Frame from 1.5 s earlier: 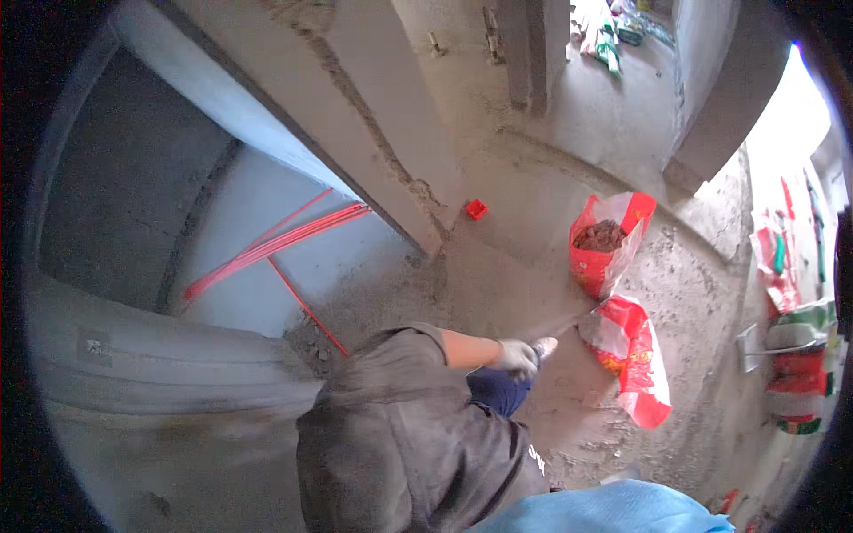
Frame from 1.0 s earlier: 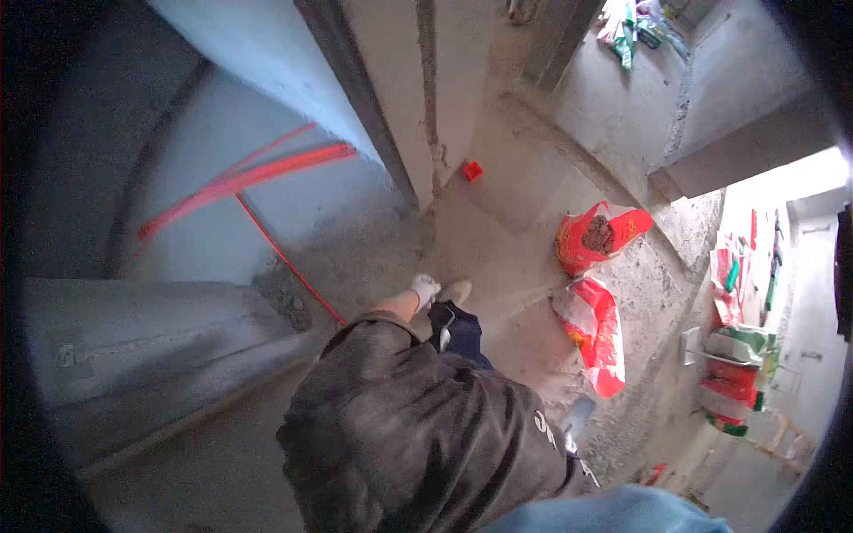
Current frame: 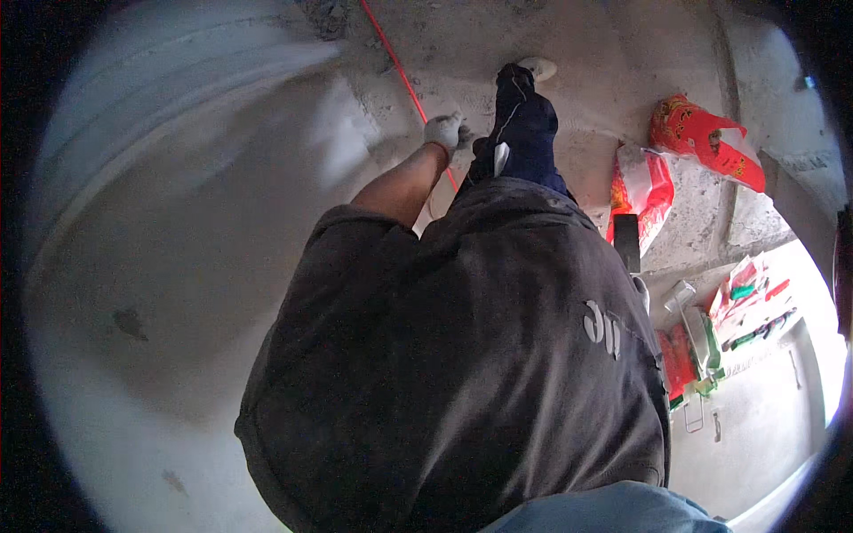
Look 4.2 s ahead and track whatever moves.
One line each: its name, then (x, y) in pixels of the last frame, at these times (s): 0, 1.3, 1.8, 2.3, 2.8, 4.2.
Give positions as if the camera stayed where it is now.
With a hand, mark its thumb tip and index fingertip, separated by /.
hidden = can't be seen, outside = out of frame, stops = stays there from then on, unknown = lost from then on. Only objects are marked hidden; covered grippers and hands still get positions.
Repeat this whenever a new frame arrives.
metal trowel: (626, 241) (578, 262) (586, 288) (605, 257) (548, 255) (518, 252)
left hand: (460, 111)/(465, 119) (620, 20)/(620, 20) outside (568, 28)/(565, 32) (592, 60)/(582, 61) (639, 253)/(637, 244)
right hand: (625, 267)/(623, 273) (561, 289)/(554, 295) (569, 311)/(561, 316) (591, 282)/(583, 287) (536, 274)/(525, 276) (529, 242)/(522, 237)

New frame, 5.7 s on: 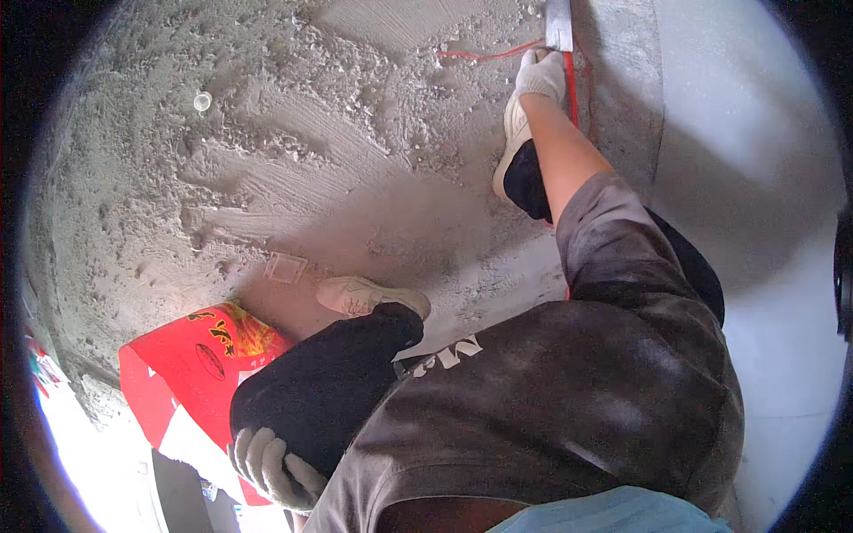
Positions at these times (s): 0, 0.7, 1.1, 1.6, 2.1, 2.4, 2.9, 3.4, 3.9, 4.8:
metal trowel: (560, 27) (424, 10) outside (368, 9) outside outside outside (382, 25) (481, 17) (485, 171)
left hand: (288, 457)/(276, 447) (292, 459)/(281, 450) (296, 460)/(286, 454) (313, 455)/(301, 451) (399, 485)/(391, 483) (480, 477)/(468, 475) (516, 469)/(506, 468) (524, 480)/(507, 478) (534, 478)/(518, 479) (545, 473)/(531, 474)
right hand: (529, 50)/(546, 59) (443, 54)/(463, 43) outside (389, 42)/(411, 32) outside (331, 10)/outside outside (373, 55)/(390, 34) (438, 67)/(461, 58) (505, 138)/(500, 129)

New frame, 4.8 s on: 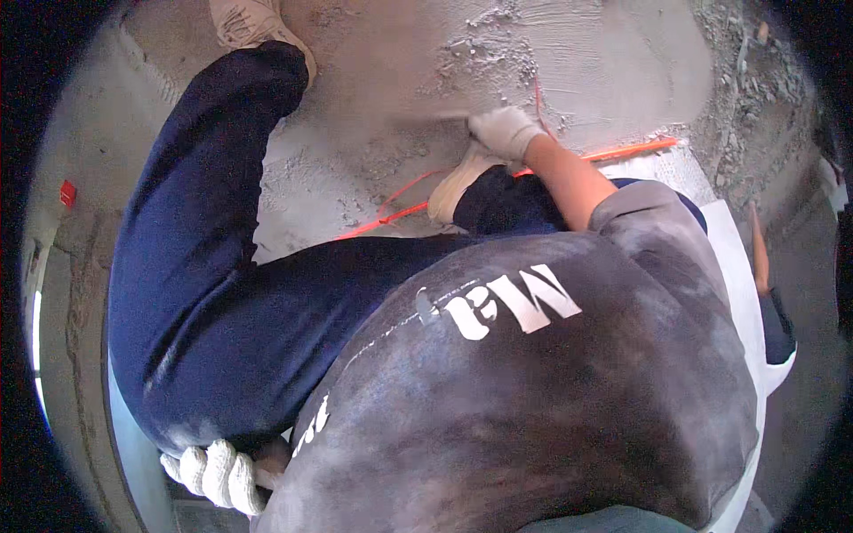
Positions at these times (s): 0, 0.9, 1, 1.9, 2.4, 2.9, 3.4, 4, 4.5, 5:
metal trowel: (433, 117) (540, 36) (534, 60) outside outside (334, 30) outside outside outside hidden
left hand: (254, 470)/(229, 460) (264, 470)/(234, 461) (263, 470)/(233, 460) (257, 470)/(230, 461) (281, 449)/(258, 446) (278, 441)/(256, 430) (261, 458)/(236, 439) (286, 436)/(266, 430) (284, 429)/(262, 421) (276, 423)/(254, 411)
right hand: (483, 130)/(487, 124) (544, 41)/(550, 38) (545, 62)/(549, 58) outside/(574, 0) outside (389, 54)/(403, 44) outside outside outside outside

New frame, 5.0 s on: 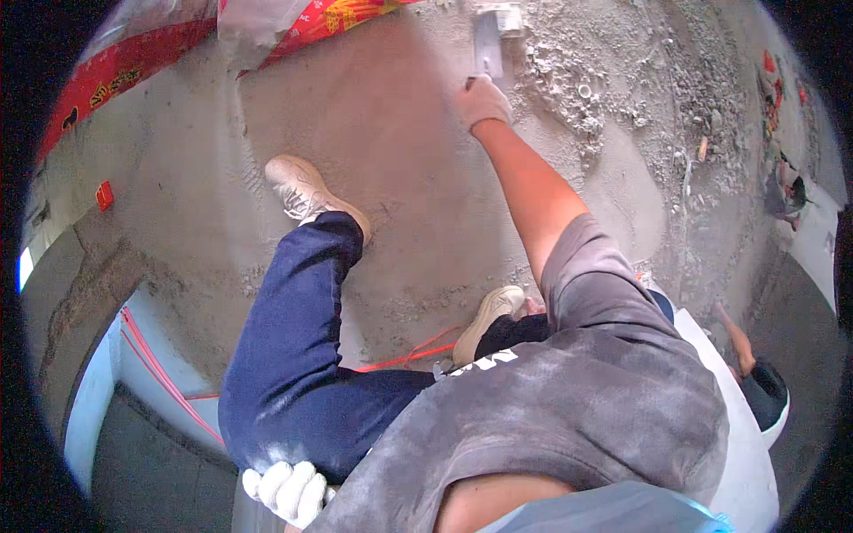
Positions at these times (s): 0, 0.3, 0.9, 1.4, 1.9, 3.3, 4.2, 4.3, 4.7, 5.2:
metal trowel: (488, 45) (520, 67) (511, 173) (553, 75) (639, 91) (541, 163) (669, 82) (681, 56) (619, 154) (575, 213)
left hand: (330, 488)/(308, 475) (324, 487)/(308, 479) (273, 267)/(291, 234) (273, 260)/(296, 235) (383, 220)/(413, 169) (363, 238)/(381, 207) (358, 285)/(388, 235) (361, 287)/(396, 232) (351, 265)/(368, 225) (362, 282)/(386, 254)
right hand: (459, 85)/(474, 88) (493, 104)/(507, 105) (507, 199)/(500, 212) (548, 94)/(540, 108) (665, 146)/(655, 168) (535, 183)/(525, 198) (698, 130)/(696, 159) (720, 108)/(721, 140) outside (563, 234)/(571, 239)

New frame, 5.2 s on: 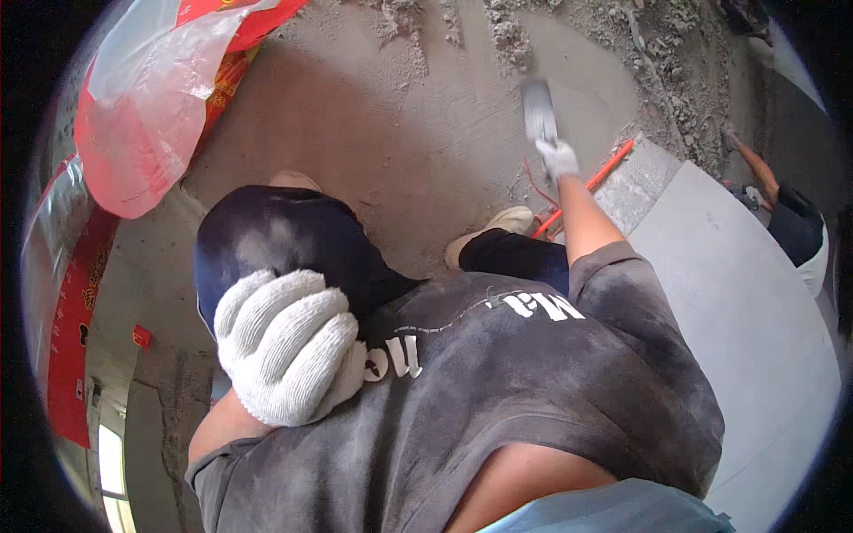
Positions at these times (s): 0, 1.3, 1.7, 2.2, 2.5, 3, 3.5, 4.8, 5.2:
metal trowel: (538, 112) outside outside (510, 13) (464, 116) (382, 11) (479, 14) (486, 53) (452, 22)
left hand: (346, 341)/(346, 324) (333, 332)/(324, 315) (332, 332)/(324, 316) (326, 334)/(323, 318) (322, 342)/(316, 330) (269, 368)/(264, 358) (323, 337)/(311, 323) (443, 176)/(448, 153) (402, 174)/(400, 152)
right hand: (537, 138)/(548, 137) (571, 25)/(583, 34) outside (524, 69)/(527, 74) (479, 149)/(489, 151) (392, 14)/(404, 19) (512, 57)/(527, 67) (476, 82)/(476, 97) (446, 39)/(446, 53)

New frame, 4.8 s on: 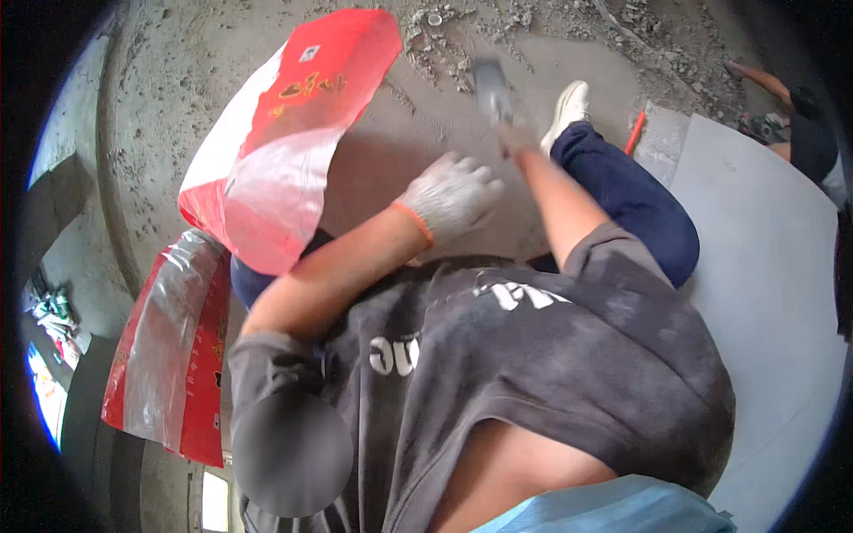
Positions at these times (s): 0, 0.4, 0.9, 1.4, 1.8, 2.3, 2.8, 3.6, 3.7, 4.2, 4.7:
metal trowel: (492, 91) (456, 68) (438, 18) (478, 32) (376, 37) (460, 114) (430, 40) (339, 45) (364, 27) (645, 63) (608, 81)
left hand: (486, 212)/(485, 196) (460, 214)/(455, 199) (463, 218)/(462, 202) (495, 203)/(496, 194) (485, 216)/(481, 203) (475, 220)/(470, 203) (479, 219)/(476, 201) (496, 204)/(499, 198) (490, 206)/(490, 198) (480, 200)/(479, 182) (442, 162)/(435, 151)
right hand: (493, 118)/(498, 130) (458, 85)/(462, 96) (448, 43)/(457, 50) (510, 63)/(535, 68) (450, 52)/(479, 38) (465, 127)/(475, 140) (428, 46)/(439, 60) (409, 37)/(454, 8) (445, 14)/(487, 1) (656, 101)/(666, 99) (620, 107)/(624, 109)

